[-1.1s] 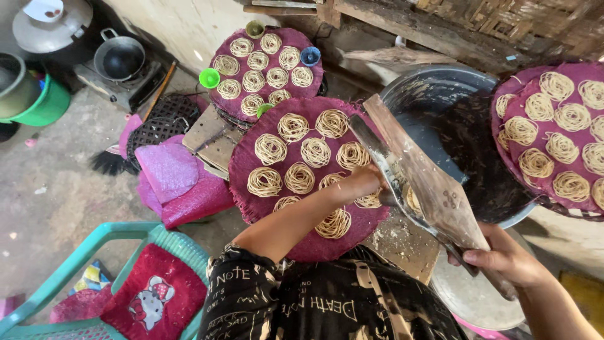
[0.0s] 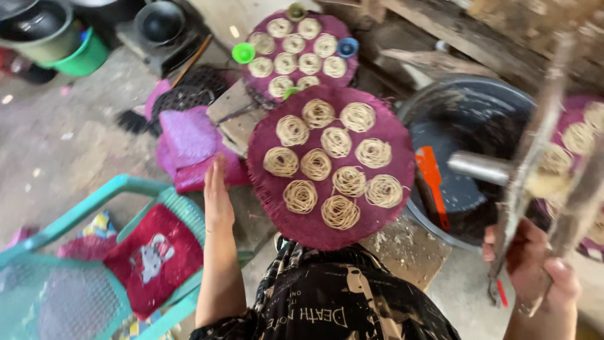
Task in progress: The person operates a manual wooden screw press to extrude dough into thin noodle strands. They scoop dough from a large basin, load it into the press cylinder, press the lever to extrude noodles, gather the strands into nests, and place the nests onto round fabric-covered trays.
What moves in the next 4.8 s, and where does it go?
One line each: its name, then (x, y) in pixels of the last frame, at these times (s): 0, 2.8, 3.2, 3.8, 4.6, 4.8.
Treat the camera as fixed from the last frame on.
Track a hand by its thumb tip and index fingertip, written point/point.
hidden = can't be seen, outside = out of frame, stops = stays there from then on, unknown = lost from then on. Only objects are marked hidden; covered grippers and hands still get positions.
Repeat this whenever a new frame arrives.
wooden press lever with plunger: (578, 208) hidden hidden hidden (524, 302) (524, 292)
press handle with metal cylinder: (517, 184) hidden hidden hidden (543, 258) (520, 265)
round red cloth liner: (200, 176) (163, 174) (109, 84) (238, 67) (351, 161) (349, 166)
left hand: (217, 167)/(220, 154) (156, 175)/(152, 160) (147, 125)/(149, 98) (257, 21)/outside (292, 133)/(302, 107) (286, 140)/(294, 114)

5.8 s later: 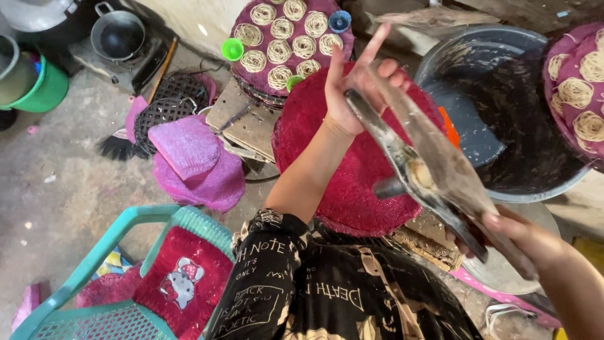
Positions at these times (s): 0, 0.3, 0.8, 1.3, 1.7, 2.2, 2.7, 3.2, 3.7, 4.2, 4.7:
wooden press lever with plunger: (451, 168) (428, 167) (431, 188) (424, 195) (435, 180) (414, 129) (400, 118) (389, 123) (394, 147) (439, 138) (447, 139)
press handle with metal cylinder: (411, 179) (396, 178) (392, 184) (387, 191) (404, 177) (390, 143) (372, 126) (359, 126) (371, 149) (409, 144) (415, 144)
left hand: (329, 43)/(388, 22) (323, 59)/(366, 40) (316, 57)/(365, 31) (324, 74)/(371, 55) (354, 62)/(399, 51) (319, 12)/outside (294, 11)/outside (280, 12)/outside (308, 45)/(343, 27) (337, 15)/outside (345, 28)/(387, 13)
right hand: (489, 217)/(455, 214) (463, 216)/(450, 228) (467, 249)/(465, 240) (456, 255)/(450, 243) (461, 234)/(459, 237) (443, 177)/(435, 188) (427, 164)/(432, 174) (418, 172)/(423, 169) (418, 189)/(420, 183) (481, 173)/(464, 197) (485, 178)/(484, 203)

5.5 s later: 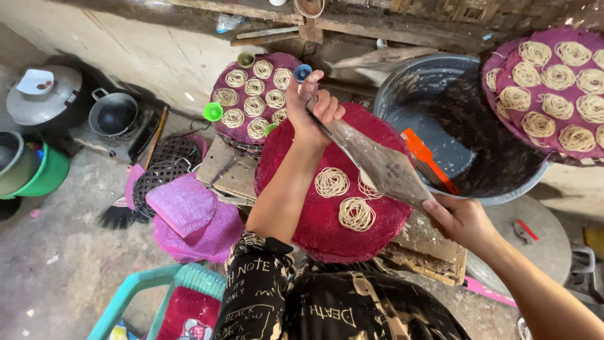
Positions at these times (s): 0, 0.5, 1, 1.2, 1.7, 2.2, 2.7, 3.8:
wooden press lever with plunger: (389, 170) (407, 182) (398, 175) (401, 169) (427, 132) (419, 192) (538, 192) (254, 250)
press handle with metal cylinder: (363, 172) (385, 190) (375, 182) (377, 180) (401, 146) (441, 198) (333, 197) (127, 233)
orange spatula: (427, 159) (427, 159) (427, 159) (427, 159) (427, 159) (427, 159) (427, 159) (396, 148)
left hand: (291, 79)/(320, 77) (324, 98)/(356, 95) (362, 159)/(359, 179) (366, 169)/(362, 186) (414, 162)/(407, 132) (422, 209)/(423, 202) (351, 215)/(359, 179) (170, 251)/(145, 232)
right hand: (428, 203)/(428, 211) (450, 218)/(448, 241) (441, 212)/(437, 232) (446, 211)/(439, 231) (462, 197)/(441, 218) (436, 203)/(446, 175) (582, 159)/(589, 147) (386, 163)/(384, 162)

